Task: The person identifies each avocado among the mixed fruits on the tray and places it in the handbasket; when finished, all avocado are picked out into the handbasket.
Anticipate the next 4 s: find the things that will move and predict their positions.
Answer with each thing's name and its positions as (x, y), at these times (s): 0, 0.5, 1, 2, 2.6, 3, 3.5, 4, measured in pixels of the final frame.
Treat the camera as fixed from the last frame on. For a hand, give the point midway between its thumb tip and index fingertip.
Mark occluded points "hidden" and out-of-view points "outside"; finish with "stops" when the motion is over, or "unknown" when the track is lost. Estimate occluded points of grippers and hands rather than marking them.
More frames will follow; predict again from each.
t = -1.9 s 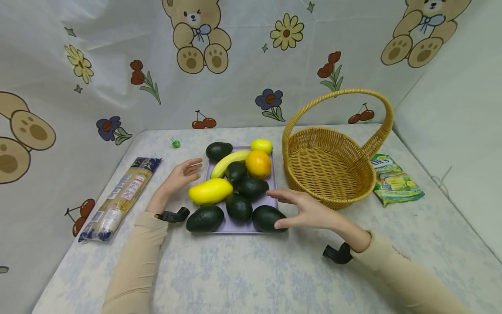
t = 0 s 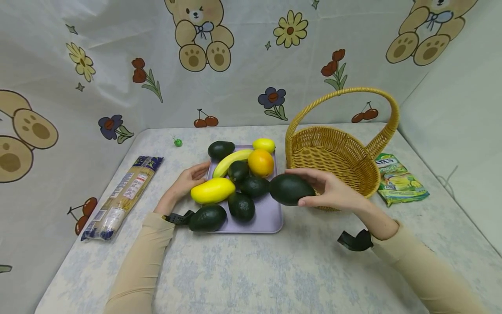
dark green avocado: (292, 189) (320, 172) (320, 179) (324, 187) stops
right hand: (296, 188) (325, 170) (324, 178) (325, 186) (328, 156) (284, 173) (246, 201) (245, 207)

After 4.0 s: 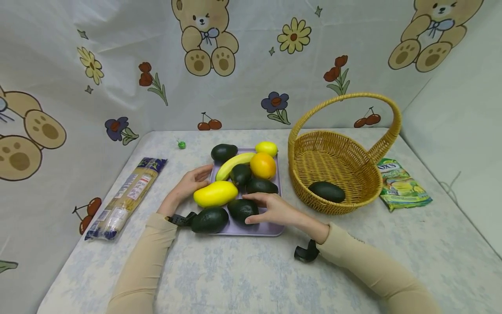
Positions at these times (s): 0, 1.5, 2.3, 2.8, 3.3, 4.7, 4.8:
dark green avocado: (243, 210) (272, 182) (320, 147) (316, 140) (312, 144) (315, 159) (315, 159)
right hand: (248, 209) (283, 180) (329, 145) (324, 137) (319, 141) (323, 148) (324, 146)

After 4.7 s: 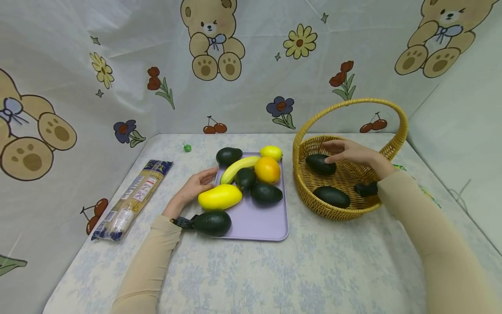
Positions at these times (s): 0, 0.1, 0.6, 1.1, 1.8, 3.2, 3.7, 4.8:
dark green avocado: (212, 223) (212, 223) (212, 223) (212, 223) (212, 223) (212, 222) (251, 178) (322, 163)
right hand: (328, 152) (330, 151) (333, 152) (281, 184) (226, 214) (221, 222) (262, 178) (332, 161)

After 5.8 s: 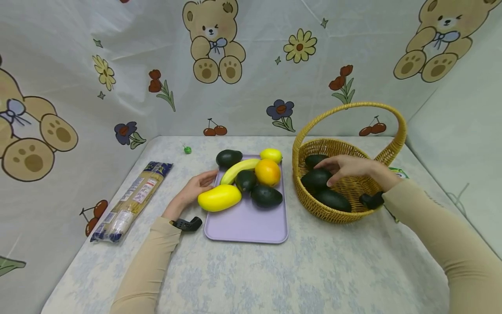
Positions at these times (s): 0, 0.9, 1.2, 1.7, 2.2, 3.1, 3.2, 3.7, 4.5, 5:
dark green avocado: (267, 197) (267, 197) (267, 197) (267, 197) (266, 197) (263, 214) (266, 212) (328, 170) (357, 182) (354, 187)
yellow mango: (220, 198) (220, 198) (220, 198) (220, 198) (220, 198) (222, 208) (222, 212) (223, 225) stops
right hand: (324, 177) (328, 165) (312, 171) (269, 191) (264, 197) (262, 214) (265, 210) (329, 169) (359, 180) (354, 186)

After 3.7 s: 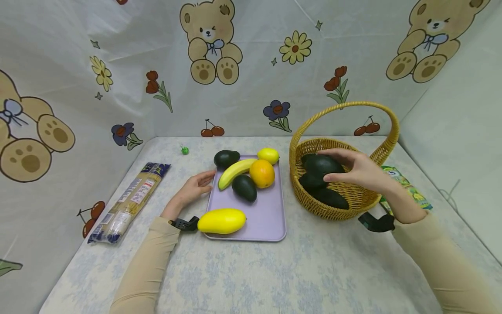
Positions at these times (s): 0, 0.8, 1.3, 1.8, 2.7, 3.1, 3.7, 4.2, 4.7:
dark green avocado: (324, 167) (353, 179) (349, 185) (350, 188) (351, 193) stops
right hand: (325, 167) (354, 178) (349, 183) (348, 187) (348, 179) (321, 170) (252, 176) (242, 184) (242, 185)

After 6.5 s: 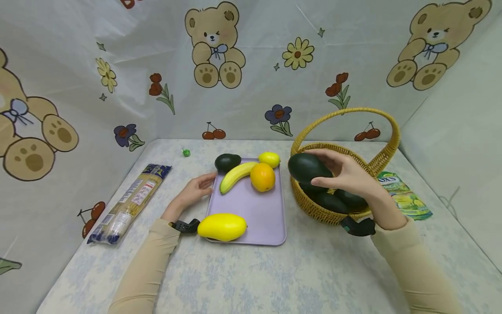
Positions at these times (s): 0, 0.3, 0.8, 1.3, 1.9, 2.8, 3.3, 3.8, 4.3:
dark green avocado: (310, 168) (335, 167) (343, 171) (340, 174) (339, 176) stops
right hand: (313, 168) (340, 165) (345, 169) (342, 172) (338, 175) (349, 155) (295, 151) (239, 142) (230, 149)

